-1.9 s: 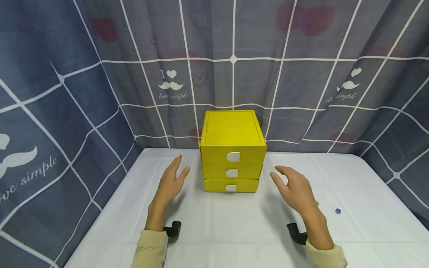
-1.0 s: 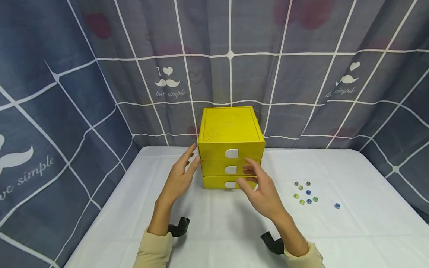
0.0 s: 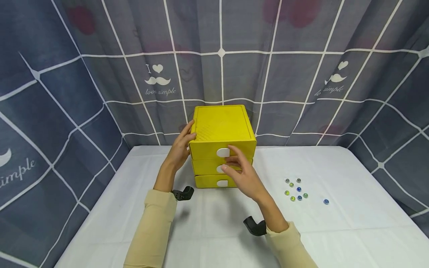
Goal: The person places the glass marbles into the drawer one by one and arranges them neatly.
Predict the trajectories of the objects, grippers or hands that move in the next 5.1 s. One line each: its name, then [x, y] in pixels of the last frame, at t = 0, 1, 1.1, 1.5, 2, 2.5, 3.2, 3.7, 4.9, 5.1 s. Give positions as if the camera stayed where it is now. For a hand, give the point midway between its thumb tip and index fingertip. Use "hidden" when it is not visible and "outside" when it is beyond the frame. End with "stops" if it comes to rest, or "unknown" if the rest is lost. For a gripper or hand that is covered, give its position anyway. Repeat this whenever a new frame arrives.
yellow top drawer with white handle: [223, 150] [222, 153] [223, 155] [223, 158] [224, 162] stops
right hand: [223, 156] [220, 160] [220, 163] [221, 173] [222, 186] [224, 188] [225, 189] [227, 188] [296, 172] [302, 173]

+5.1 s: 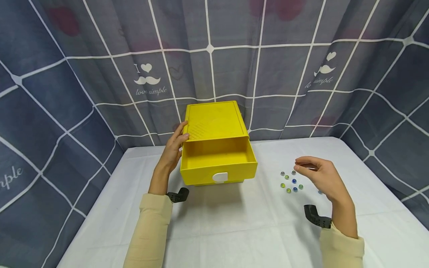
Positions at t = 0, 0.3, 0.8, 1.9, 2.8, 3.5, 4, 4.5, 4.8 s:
dark blue glass marble: [294, 181] [294, 181] [294, 181] hidden [294, 179] [293, 180] [292, 179] [292, 177] [290, 172]
right hand: [295, 165] [302, 167] [303, 171] [295, 180] [295, 182] [294, 182] [294, 182] [294, 180] [293, 174]

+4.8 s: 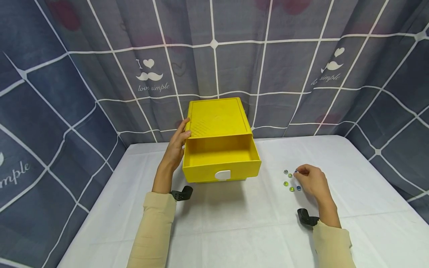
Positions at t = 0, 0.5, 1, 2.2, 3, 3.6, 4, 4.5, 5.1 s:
dark blue glass marble: [296, 172] [294, 163] [291, 158] [276, 153] [266, 153] [252, 153] [252, 153] hidden hidden
right hand: [297, 173] [295, 164] [291, 160] [277, 155] [266, 156] [251, 155] stops

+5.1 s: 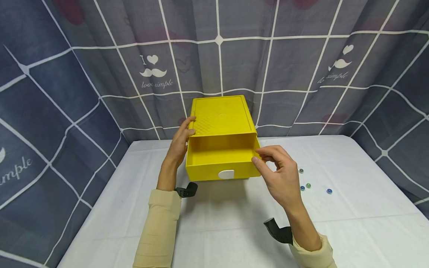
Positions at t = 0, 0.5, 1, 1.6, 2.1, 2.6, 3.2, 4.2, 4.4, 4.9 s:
right hand: [254, 157] [254, 158] [255, 158] [265, 154] [282, 149] [290, 151] [292, 157] [292, 169] stops

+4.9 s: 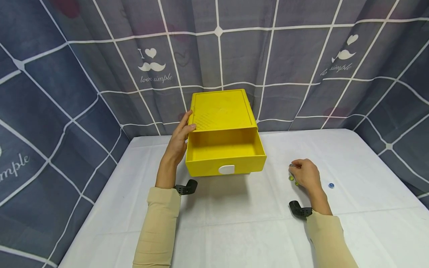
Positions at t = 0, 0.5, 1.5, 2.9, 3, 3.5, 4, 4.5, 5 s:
clear gray glass marble: [291, 165] [290, 166] [290, 165] [291, 152] [290, 152] [290, 147] [282, 144] [271, 144] [266, 145]
right hand: [293, 167] [292, 167] [292, 166] [291, 153] [291, 152] [291, 148] [283, 145] [271, 146] [265, 148]

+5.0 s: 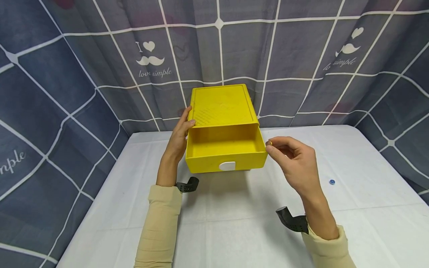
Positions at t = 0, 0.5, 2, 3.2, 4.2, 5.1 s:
right hand: [267, 146] [261, 148] [264, 148] [281, 142] [289, 148] [294, 157]

